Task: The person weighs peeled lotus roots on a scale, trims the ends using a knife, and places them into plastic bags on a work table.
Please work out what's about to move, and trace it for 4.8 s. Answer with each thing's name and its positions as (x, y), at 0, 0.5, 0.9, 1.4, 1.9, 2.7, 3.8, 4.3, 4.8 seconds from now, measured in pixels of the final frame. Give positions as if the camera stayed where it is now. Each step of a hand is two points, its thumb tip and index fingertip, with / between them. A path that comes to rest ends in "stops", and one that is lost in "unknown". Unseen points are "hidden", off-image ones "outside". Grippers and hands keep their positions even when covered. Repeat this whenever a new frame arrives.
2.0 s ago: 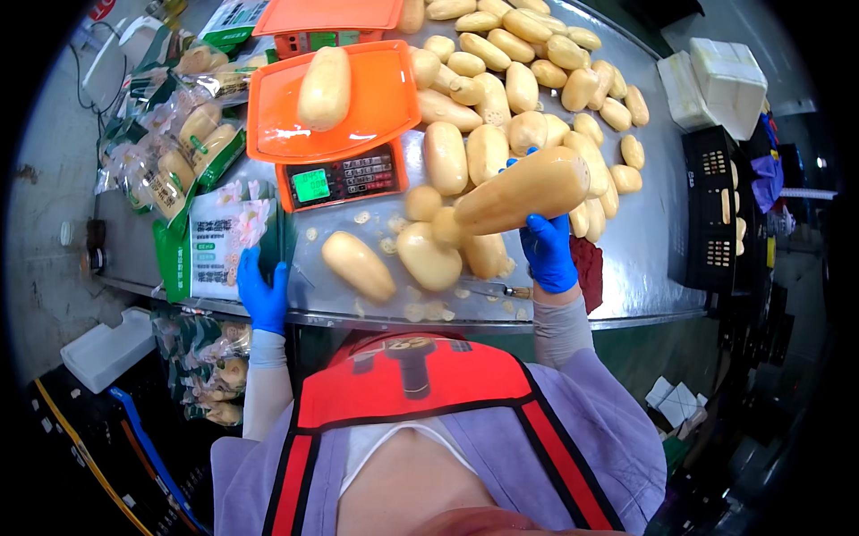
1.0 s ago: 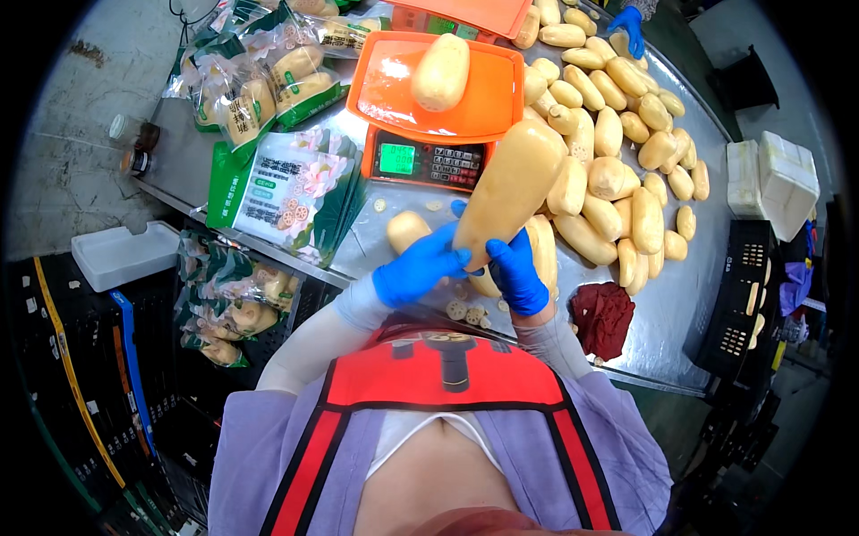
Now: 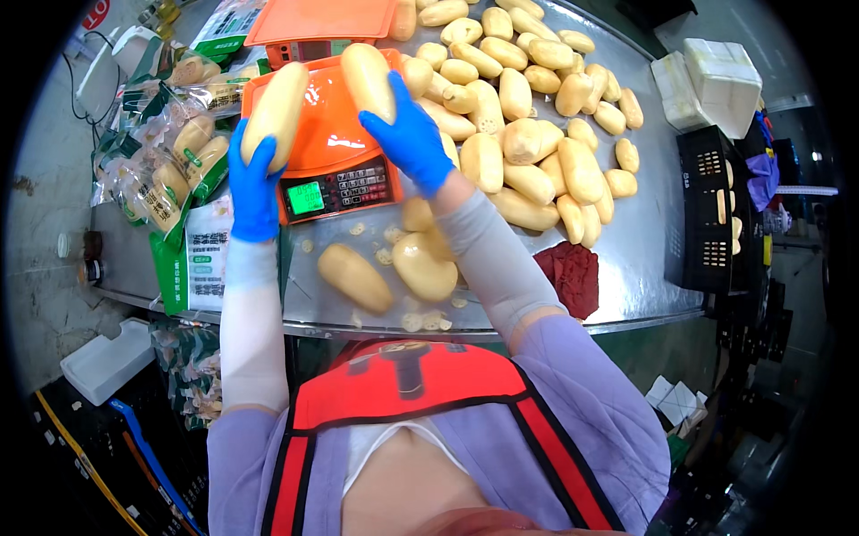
long peeled lotus root: (369, 87) (346, 98) stops
thick peeled lotus root: (275, 115) (303, 261) (304, 291) (318, 264) (291, 257) (301, 268) (291, 269) (307, 252) (279, 240)
clear and green printed plastic bag: (199, 257) (199, 257) (199, 257) (199, 257) (205, 267) (199, 271) (227, 263) (227, 252) (258, 238)
left hand: (268, 139)/(249, 121) (230, 264)/(270, 248) (248, 281)/(272, 278) (263, 284)/(260, 283) (258, 285)/(256, 279) (257, 281)/(251, 274) (259, 278)/(264, 274) (276, 278)/(275, 274) (340, 289)/(341, 282)
right hand: (363, 118)/(399, 73) (337, 256)/(304, 211) (327, 303)/(315, 271) (349, 266)/(337, 262) (310, 270)/(307, 244) (318, 288)/(310, 238) (317, 281)/(312, 245) (315, 272)/(322, 228) (321, 255)/(308, 235)

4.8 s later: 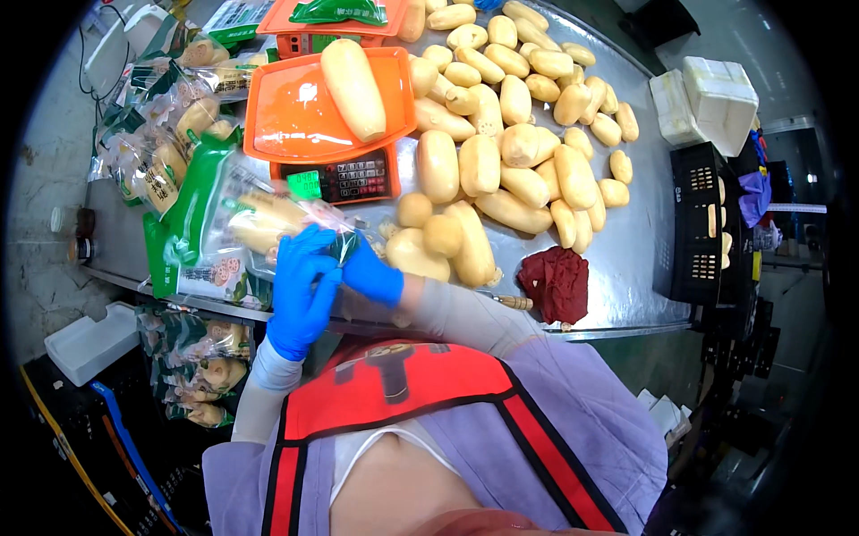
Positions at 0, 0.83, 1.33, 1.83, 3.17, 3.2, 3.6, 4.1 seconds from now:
thick peeled lotus root: (275, 224) (279, 216) (272, 203) (256, 201) (234, 230) stops
clear and green printed plastic bag: (258, 214) (287, 227) (285, 229) (273, 229) (239, 249) stops
left hand: (334, 274)/(336, 266) (237, 255)/(260, 255) (244, 260)/(253, 254) (239, 244)/(239, 230) (218, 261)/(225, 251) stops
right hand: (317, 241)/(305, 220) (320, 224)/(292, 226) (302, 229)/(289, 212) (324, 244)/(314, 218) (621, 181)/(623, 175) (627, 189)/(627, 183) (586, 234)/(604, 221) (615, 191)/(618, 184)

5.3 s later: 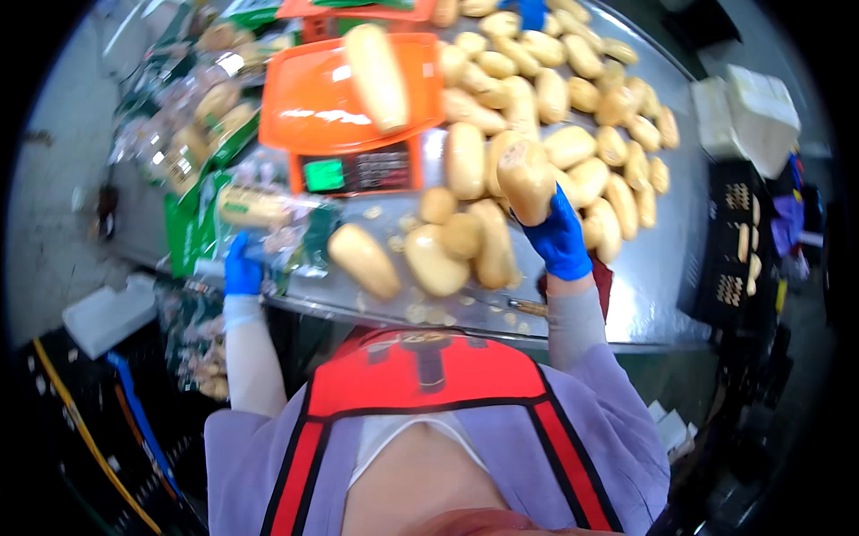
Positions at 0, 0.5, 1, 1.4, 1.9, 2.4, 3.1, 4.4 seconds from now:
long peeled lotus root: (377, 78) (377, 78) (377, 78) (377, 78) (377, 78) (377, 78) (377, 78) (340, 136)
thick peeled lotus root: (258, 206) (262, 199) (254, 204) (247, 210) (239, 214) (222, 211) (259, 349) hidden
clear and green printed plastic bag: (268, 228) (268, 218) (255, 223) (248, 228) (241, 230) (226, 234) (251, 353) hidden
short plump peeled lotus root: (526, 181) (345, 240) (311, 264) (269, 250) (245, 244) (217, 249) hidden hidden
left hand: (243, 238)/(251, 230) (236, 229)/(244, 217) (264, 261)/(274, 257) (286, 282)/(298, 283) (307, 279)/(312, 281) (204, 253)/(199, 240) (234, 364)/(234, 360) (269, 252)/(271, 248)
right hand: (558, 194)/(535, 168) (352, 254)/(360, 202) (315, 268)/(308, 246) (294, 268)/(289, 266) (279, 244)/(276, 244) (257, 275)/(234, 258) (372, 204)/(362, 191) (413, 149)/(374, 153)

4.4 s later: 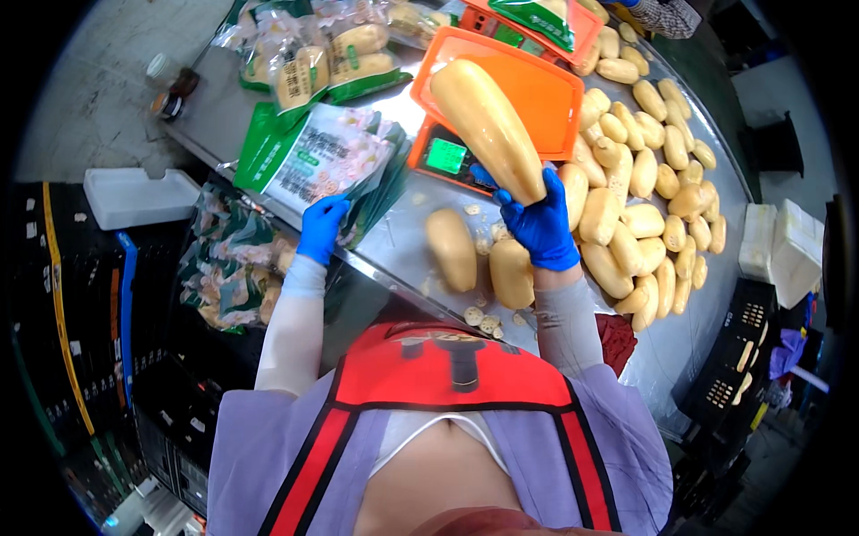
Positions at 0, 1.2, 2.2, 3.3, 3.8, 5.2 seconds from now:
long peeled lotus root: (489, 129) (374, 187) (351, 176) (344, 156) (325, 171) (317, 166)
clear and green printed plastic bag: (319, 161) (342, 169) (347, 186) (350, 169) (323, 187) (317, 181)
small oval peeled lotus root: (685, 259) (685, 259) (685, 259) (685, 259) (685, 259) (651, 331)
left hand: (347, 206)/(349, 203) (376, 235)/(375, 227) (322, 197)/(330, 189) (304, 175)/(318, 167) (290, 172)/(306, 168) (296, 167)/(310, 167)
right hand: (546, 169)/(507, 157) (407, 231)/(400, 217) (380, 222)/(377, 203) (405, 210)/(398, 199) (671, 279)/(673, 270) (633, 347)/(628, 351)

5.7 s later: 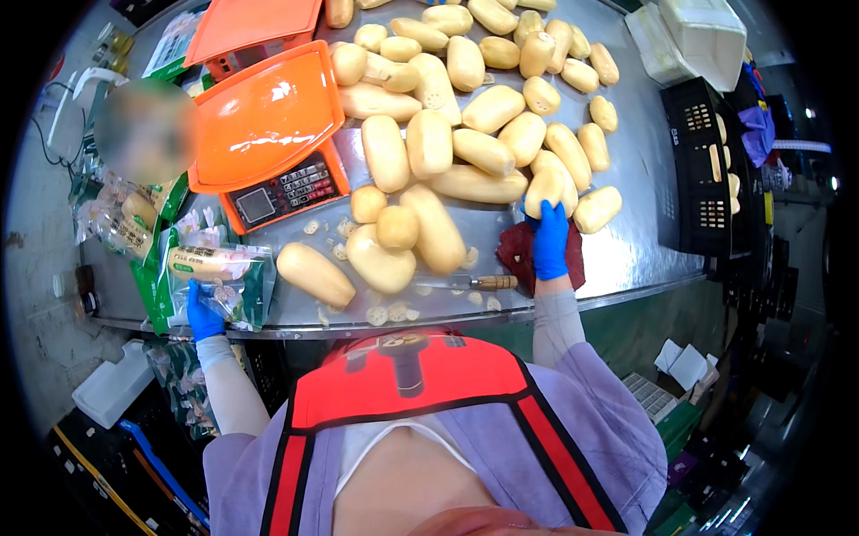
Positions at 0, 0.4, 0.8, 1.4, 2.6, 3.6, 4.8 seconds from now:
long peeled lotus root: (209, 264) (216, 258) (218, 255) (207, 263) (179, 244) (234, 131) (181, 136)
clear and green printed plastic bag: (215, 279) (221, 274) (225, 274) (208, 281) (177, 259) (245, 153) (154, 157)
small peeled lotus root: (544, 192) (367, 255) (277, 301) (223, 300) hidden (240, 167) (154, 176)
left hand: (192, 281)/(205, 272) (199, 281)/(201, 281) (201, 279)/(202, 271) (218, 310)/(227, 310) (158, 276)/(163, 268) (353, 278)/(359, 253) (85, 171)/(90, 160)
right hand: (542, 204)/(548, 190) (390, 261)/(381, 241) (293, 305)/(291, 284) (258, 309)/(259, 308) (318, 242)/(306, 242) (373, 234)/(357, 234) (368, 234)/(353, 231)

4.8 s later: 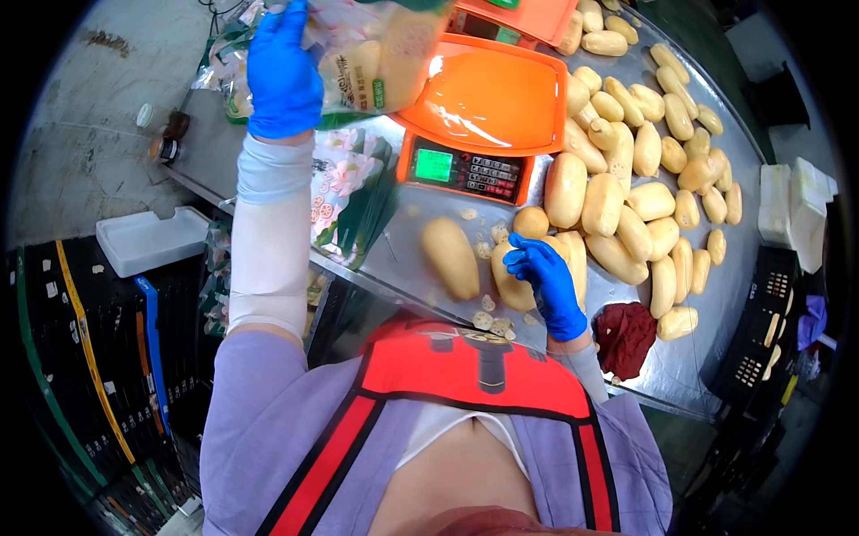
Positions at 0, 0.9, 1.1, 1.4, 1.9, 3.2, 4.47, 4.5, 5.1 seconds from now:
long peeled lotus root: (407, 56) (283, 95) (293, 106) (288, 110) (287, 109) (349, 203) (358, 199) stops
clear and green printed plastic bag: (369, 56) (265, 101) (270, 105) (261, 107) (261, 109) (347, 220) (364, 215) stops
small peeled lotus root: (356, 74) (263, 125) (281, 140) (276, 144) (275, 146) (315, 220) (337, 222) stops
left hand: (294, 14)/(306, 9) (216, 85)/(218, 77) (212, 100)/(217, 96) (201, 108)/(210, 105) (229, 122)/(240, 128) (303, 243)/(285, 223) (306, 214)/(306, 214) (307, 214)/(306, 214) (309, 204)/(310, 208)

